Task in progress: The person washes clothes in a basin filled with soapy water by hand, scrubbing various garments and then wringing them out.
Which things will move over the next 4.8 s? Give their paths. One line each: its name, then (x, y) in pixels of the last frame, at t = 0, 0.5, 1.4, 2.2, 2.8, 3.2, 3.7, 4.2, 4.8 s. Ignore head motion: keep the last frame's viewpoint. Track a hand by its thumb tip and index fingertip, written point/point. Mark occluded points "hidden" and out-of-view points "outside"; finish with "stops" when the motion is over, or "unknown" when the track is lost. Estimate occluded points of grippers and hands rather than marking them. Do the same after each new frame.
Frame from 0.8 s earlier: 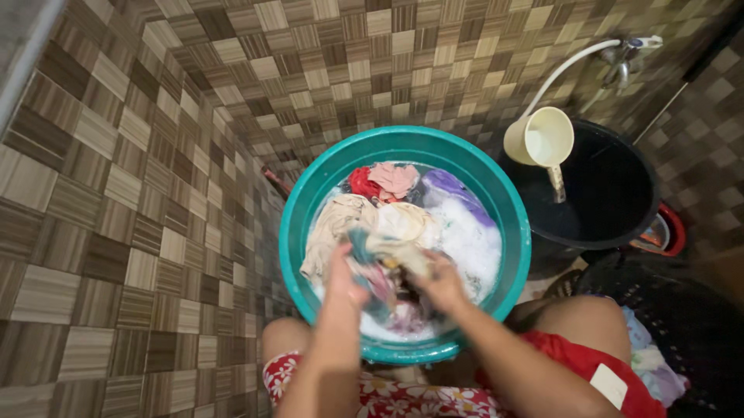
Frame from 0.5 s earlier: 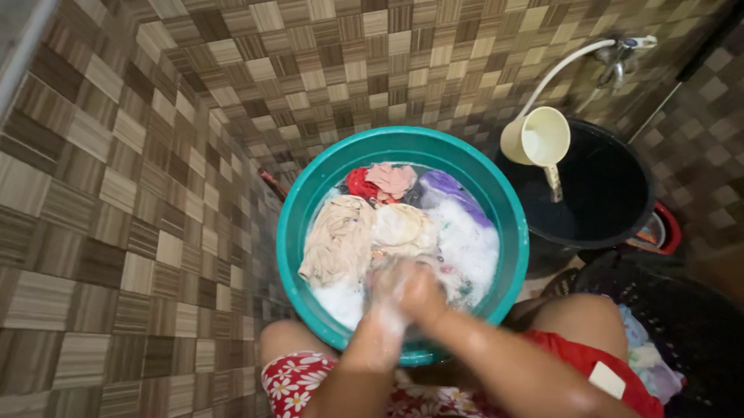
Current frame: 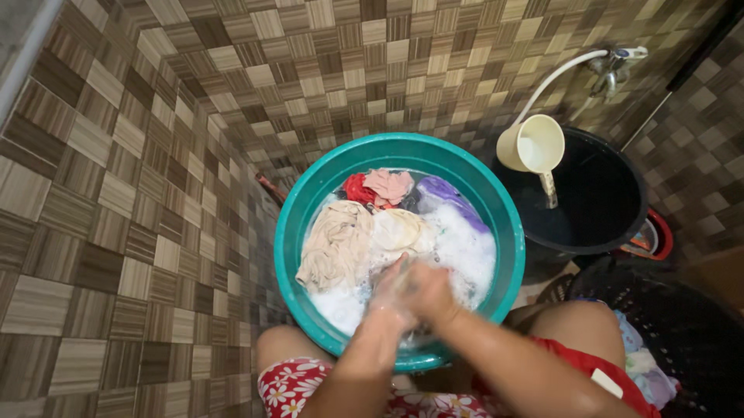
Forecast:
multicolored floral garment: (416, 284) (408, 287) (395, 270) (422, 285) (398, 286) (397, 264) (403, 251) (419, 259) (404, 260)
left hand: (403, 259)/(424, 261) (334, 276)/(351, 271) (357, 247)/(371, 243) (409, 261)/(429, 261) (318, 272)/(355, 266) (420, 317)/(397, 300) (346, 227)/(364, 225) (414, 258)/(425, 264) (368, 251)/(387, 242)
right hand: (394, 287)/(407, 282) (486, 228)/(490, 251) (437, 275)/(436, 269) (372, 315)/(387, 310) (478, 221)/(477, 223) (423, 256)/(429, 235) (421, 288)/(427, 279) (415, 249)/(419, 251) (453, 256)/(449, 243)

